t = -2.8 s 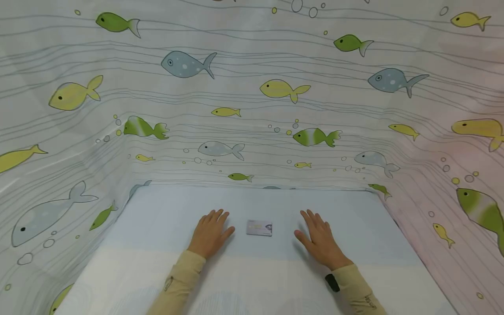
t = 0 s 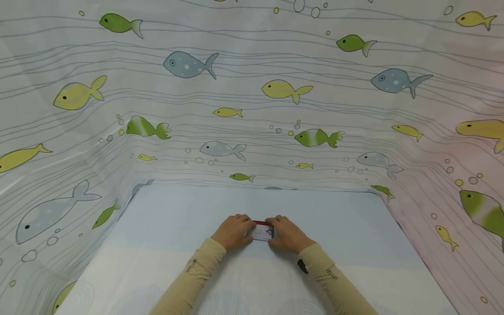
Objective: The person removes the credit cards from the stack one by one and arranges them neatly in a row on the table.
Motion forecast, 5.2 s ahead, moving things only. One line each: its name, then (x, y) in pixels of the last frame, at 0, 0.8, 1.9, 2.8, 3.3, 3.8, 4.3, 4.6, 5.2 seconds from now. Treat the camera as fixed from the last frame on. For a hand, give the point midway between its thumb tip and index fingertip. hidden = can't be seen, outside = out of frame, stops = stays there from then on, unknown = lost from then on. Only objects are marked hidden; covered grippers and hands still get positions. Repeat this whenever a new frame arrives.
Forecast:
pale lavender card: (261, 232) (260, 235) (242, 243) (213, 240) (197, 239) (192, 245) stops
left hand: (249, 232) (248, 236) (231, 244) (200, 242) (184, 241) (178, 245) stops
right hand: (263, 232) (260, 238) (244, 246) (213, 243) (196, 241) (193, 246) stops

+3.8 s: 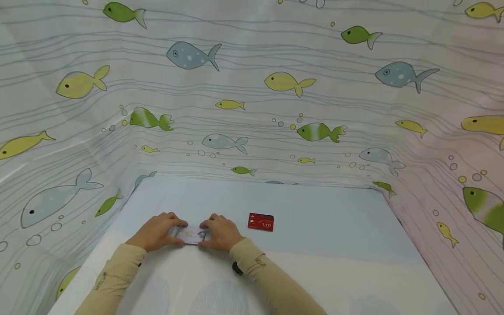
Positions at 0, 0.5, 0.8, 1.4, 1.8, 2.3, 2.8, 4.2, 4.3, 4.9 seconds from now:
left hand: (179, 236) (180, 238) (180, 238) (180, 238) (181, 237) (188, 234) (205, 227) (249, 222) stops
right hand: (194, 238) (194, 239) (194, 239) (194, 239) (194, 236) (199, 235) (218, 229) (264, 225) stops

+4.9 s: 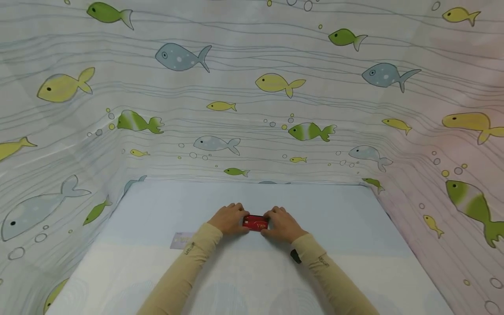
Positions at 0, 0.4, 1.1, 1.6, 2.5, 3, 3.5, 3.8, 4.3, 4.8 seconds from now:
red VIP card: (255, 223) (255, 223) (254, 223) (248, 224) (230, 229) (224, 235) (219, 238) (218, 239) stops
left hand: (244, 223) (244, 224) (243, 223) (237, 225) (218, 231) (213, 236) (208, 239) (206, 240) stops
right hand: (258, 226) (259, 226) (257, 227) (251, 228) (234, 233) (227, 239) (221, 242) (220, 242) stops

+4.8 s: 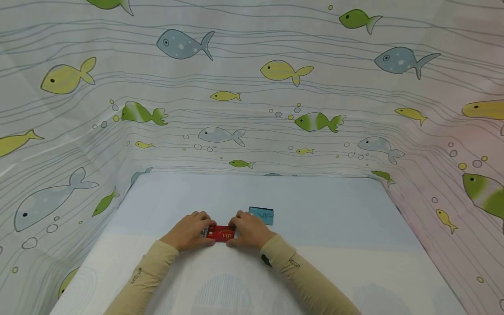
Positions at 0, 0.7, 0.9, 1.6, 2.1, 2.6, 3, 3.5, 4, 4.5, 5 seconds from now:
light blue VIP card: (263, 216) (263, 216) (263, 216) (263, 216) (263, 215) (256, 209) stops
left hand: (209, 235) (210, 235) (214, 231) (233, 222) (244, 216) (249, 214) stops
right hand: (223, 237) (223, 238) (224, 235) (251, 217) (261, 218) stops

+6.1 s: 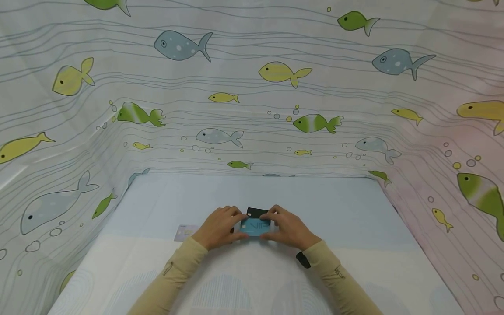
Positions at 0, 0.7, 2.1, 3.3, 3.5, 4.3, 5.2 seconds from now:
light blue VIP card: (255, 227) (251, 233) stops
left hand: (243, 228) (241, 235) (239, 237) (239, 237) (239, 237) (242, 226) (249, 215)
right hand: (255, 230) (253, 236) (251, 239) (252, 239) (251, 239) (261, 230) (268, 220)

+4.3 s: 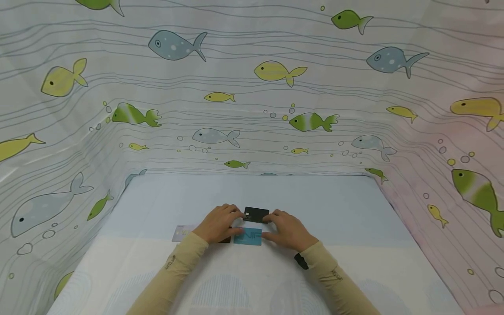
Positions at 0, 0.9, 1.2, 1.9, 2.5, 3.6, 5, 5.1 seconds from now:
black chip card: (256, 214) (257, 215) (257, 215) (256, 214) (256, 214) (256, 216) (267, 223) (270, 223)
left hand: (240, 225) (246, 215) (246, 215) (246, 215) (246, 216) (245, 216) (255, 225) (256, 226)
right hand: (259, 230) (265, 219) (260, 218) (258, 217) (258, 217) (257, 219) (269, 227) (271, 227)

